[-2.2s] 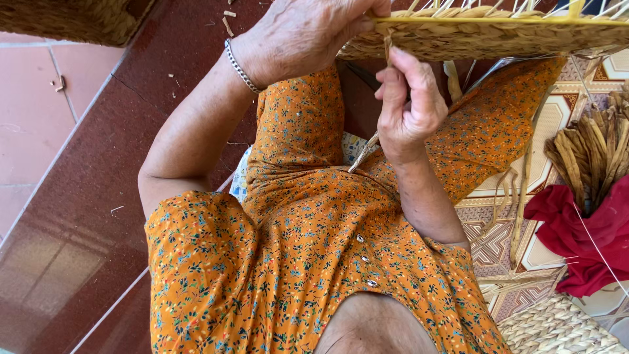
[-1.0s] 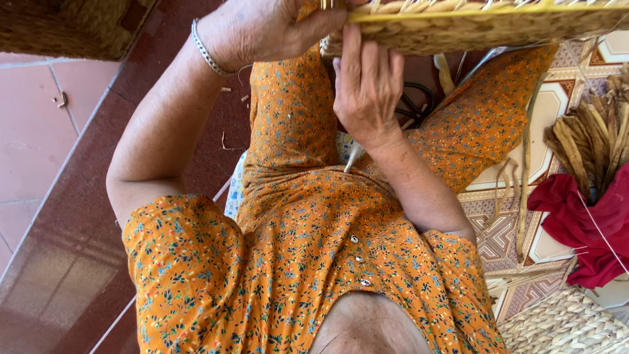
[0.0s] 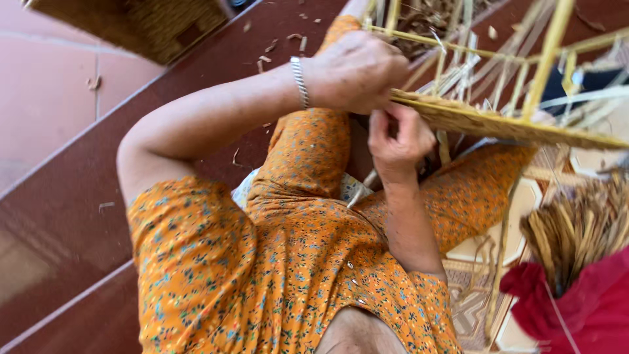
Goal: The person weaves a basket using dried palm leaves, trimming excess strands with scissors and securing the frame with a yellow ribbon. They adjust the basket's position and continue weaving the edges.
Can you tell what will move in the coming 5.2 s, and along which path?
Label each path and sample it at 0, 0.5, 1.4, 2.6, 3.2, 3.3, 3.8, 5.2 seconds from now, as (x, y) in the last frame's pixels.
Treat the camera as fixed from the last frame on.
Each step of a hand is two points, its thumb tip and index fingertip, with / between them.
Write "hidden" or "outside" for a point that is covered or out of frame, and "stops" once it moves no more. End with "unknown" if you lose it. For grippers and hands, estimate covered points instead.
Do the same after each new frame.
partly woven basket with yellow frame: (501, 93) (484, 90) (476, 95) (493, 91) (498, 90) (500, 91) (508, 96) (497, 105)
dried palm leaf weaving strand: (364, 187) (357, 206) (393, 182) (382, 135) (398, 181) (391, 150) (356, 146) (354, 137)
left hand: (387, 92)/(378, 82) (390, 78)/(383, 68) (383, 64)/(387, 65) (365, 96)/(386, 76) (364, 96)/(382, 70) (364, 98)/(377, 71) (378, 76)/(388, 62) (392, 90)/(397, 83)
right hand: (378, 104)/(387, 105) (388, 100)/(391, 81) (399, 105)/(401, 88) (384, 153)/(389, 140) (444, 180)/(425, 187) (402, 159)/(389, 174) (382, 111)/(392, 92) (393, 103)/(404, 102)

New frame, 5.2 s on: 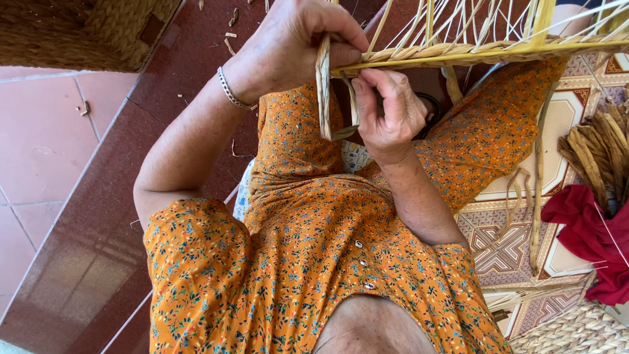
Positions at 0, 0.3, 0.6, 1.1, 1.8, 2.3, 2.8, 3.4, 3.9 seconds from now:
partly woven basket with yellow frame: (477, 44) (475, 47) (474, 47) (480, 32) (479, 31) (474, 31) (481, 38) (483, 37) (477, 41)
dried palm leaf weaving strand: (325, 123) (323, 134) (323, 124) (343, 89) (349, 91) (431, 120) (381, 146) (318, 70) (341, 73)
left hand: (353, 59)/(356, 49) (352, 62)/(362, 47) (329, 69)/(361, 38) (334, 52)/(337, 30) (332, 71)/(350, 49) (334, 57)/(333, 29) (354, 110)/(378, 106) (338, 39)/(331, 24) (344, 56)/(345, 38)
right hand: (359, 73)/(369, 70) (353, 70)/(362, 73) (353, 82)/(360, 89) (339, 124)/(343, 125) (344, 102)/(351, 100) (450, 147)/(441, 129) (387, 165)/(381, 178) (359, 90)/(362, 67) (361, 84)/(361, 61)

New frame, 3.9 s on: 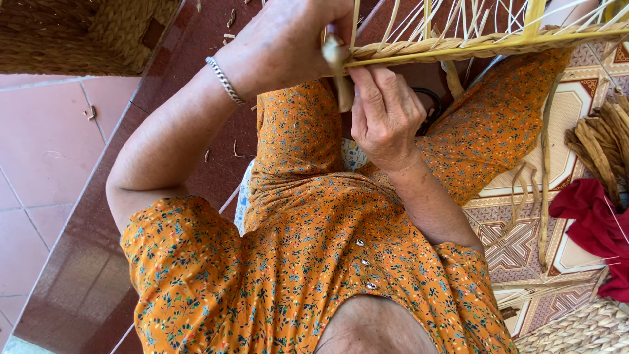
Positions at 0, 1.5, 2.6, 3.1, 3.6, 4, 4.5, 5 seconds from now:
dried palm leaf weaving strand: (339, 74) (356, 80) (352, 107) (351, 35) (363, 53) (346, 48) (383, 94) (374, 71)
left hand: (341, 57)/(342, 39) (341, 71)/(348, 52) (326, 75)/(340, 50) (366, 41)/(368, 30) (360, 50)/(354, 26) (348, 59)/(354, 46) (337, 71)/(356, 61) (367, 48)/(355, 55)
right hand: (360, 84)/(358, 61) (357, 112)/(364, 88) (366, 122)/(368, 126) (362, 91)/(366, 69) (363, 87)/(368, 67) (359, 78)/(368, 84) (399, 109)/(406, 105) (376, 76)/(394, 83)

